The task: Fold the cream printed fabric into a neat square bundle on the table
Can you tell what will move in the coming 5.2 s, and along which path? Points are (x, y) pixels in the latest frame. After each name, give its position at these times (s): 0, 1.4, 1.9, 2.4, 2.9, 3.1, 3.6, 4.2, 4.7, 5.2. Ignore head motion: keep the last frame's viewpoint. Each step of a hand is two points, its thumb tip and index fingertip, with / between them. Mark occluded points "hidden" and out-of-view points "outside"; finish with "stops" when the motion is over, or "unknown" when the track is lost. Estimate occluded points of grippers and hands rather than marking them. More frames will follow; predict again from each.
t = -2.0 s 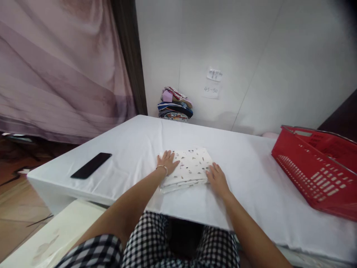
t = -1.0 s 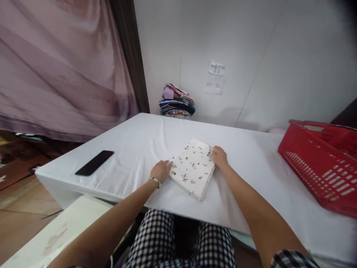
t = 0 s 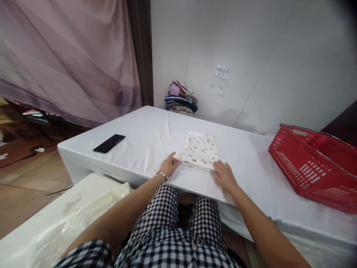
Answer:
left hand: (178, 163)/(176, 153) (180, 161)/(184, 157) (192, 158)/(195, 152) (204, 162)/(204, 157) (204, 161)/(204, 157) (199, 150)/(197, 145) (196, 150)/(194, 144) (197, 147)/(195, 143) (197, 140)/(193, 135) (197, 140)/(193, 135)
right hand: (217, 173)/(212, 166) (215, 172)/(212, 164) (215, 172)/(211, 164) (208, 161)/(207, 152) (204, 149)/(208, 145) (204, 149)/(208, 145) (199, 140)/(204, 135) (204, 140)/(211, 137) (204, 140)/(211, 138) (198, 137)/(202, 135)

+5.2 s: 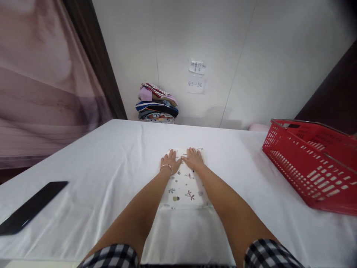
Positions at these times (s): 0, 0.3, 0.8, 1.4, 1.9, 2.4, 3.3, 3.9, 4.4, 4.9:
cream printed fabric: (185, 178) (185, 178) (185, 178) (185, 178) (184, 177) (180, 168) (181, 179) stops
left hand: (181, 159)/(176, 151) (181, 159)/(176, 151) (181, 159)/(176, 152) (186, 175)/(180, 165) (193, 201)/(200, 192) (164, 178)/(165, 170) (161, 191)/(163, 184) (161, 189)/(164, 187) (161, 189)/(164, 189) (164, 191)/(165, 185)
right hand: (182, 155)/(187, 149) (190, 154)/(196, 148) (189, 154)/(196, 148) (189, 154)/(196, 148) (190, 155)/(196, 149) (205, 162)/(210, 160) (194, 186)/(190, 181) (190, 187)/(186, 183) stops

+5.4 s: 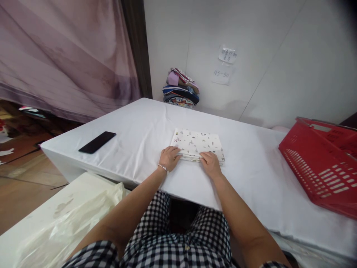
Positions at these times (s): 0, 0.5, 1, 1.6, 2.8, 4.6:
left hand: (180, 154)/(181, 151) (182, 156)/(185, 150) (186, 154)/(189, 151) (181, 154)/(186, 152) (180, 154)/(185, 152) (180, 154)/(184, 151)
right hand: (201, 158)/(199, 155) (202, 157)/(199, 154) (202, 156)/(199, 153) (201, 157)/(198, 155) (220, 159)/(217, 158) (222, 160)/(218, 158)

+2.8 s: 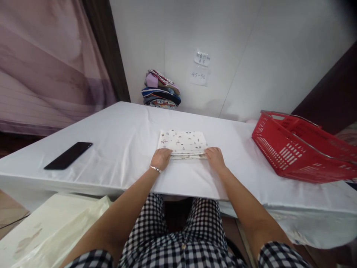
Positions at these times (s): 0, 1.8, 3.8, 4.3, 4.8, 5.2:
right hand: (207, 153)/(204, 153) (208, 154)/(205, 153) (209, 156)/(205, 156) (209, 157)/(204, 154) (195, 160)/(192, 152) (197, 160)/(193, 152)

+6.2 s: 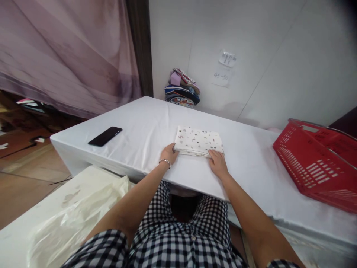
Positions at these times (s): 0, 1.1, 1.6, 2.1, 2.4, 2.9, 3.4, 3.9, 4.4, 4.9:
left hand: (177, 152)/(175, 144) (177, 151)/(175, 143) (174, 151)/(172, 140) (175, 151)/(173, 143) (177, 149)/(174, 143) (176, 147)/(175, 147) (175, 148)/(177, 142) (176, 149)/(180, 145) (181, 152)/(187, 148) (180, 152)/(186, 148)

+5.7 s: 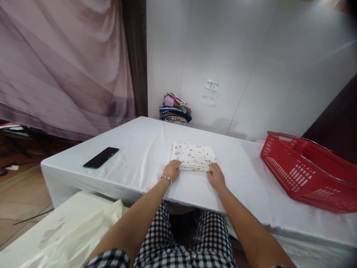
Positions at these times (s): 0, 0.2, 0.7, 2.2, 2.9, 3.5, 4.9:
cream printed fabric: (193, 157) (194, 157) (195, 157) (195, 158) (193, 160) (197, 164) (201, 163)
left hand: (177, 169)/(183, 163) (177, 169)/(182, 163) (177, 171)/(182, 163) (177, 158)/(171, 156) (177, 163)/(167, 159) (191, 179)/(189, 175) (179, 153)/(177, 150)
right hand: (211, 171)/(208, 165) (211, 171)/(208, 166) (186, 172)/(183, 162) (208, 172)/(207, 166) (214, 168)/(212, 167) unknown

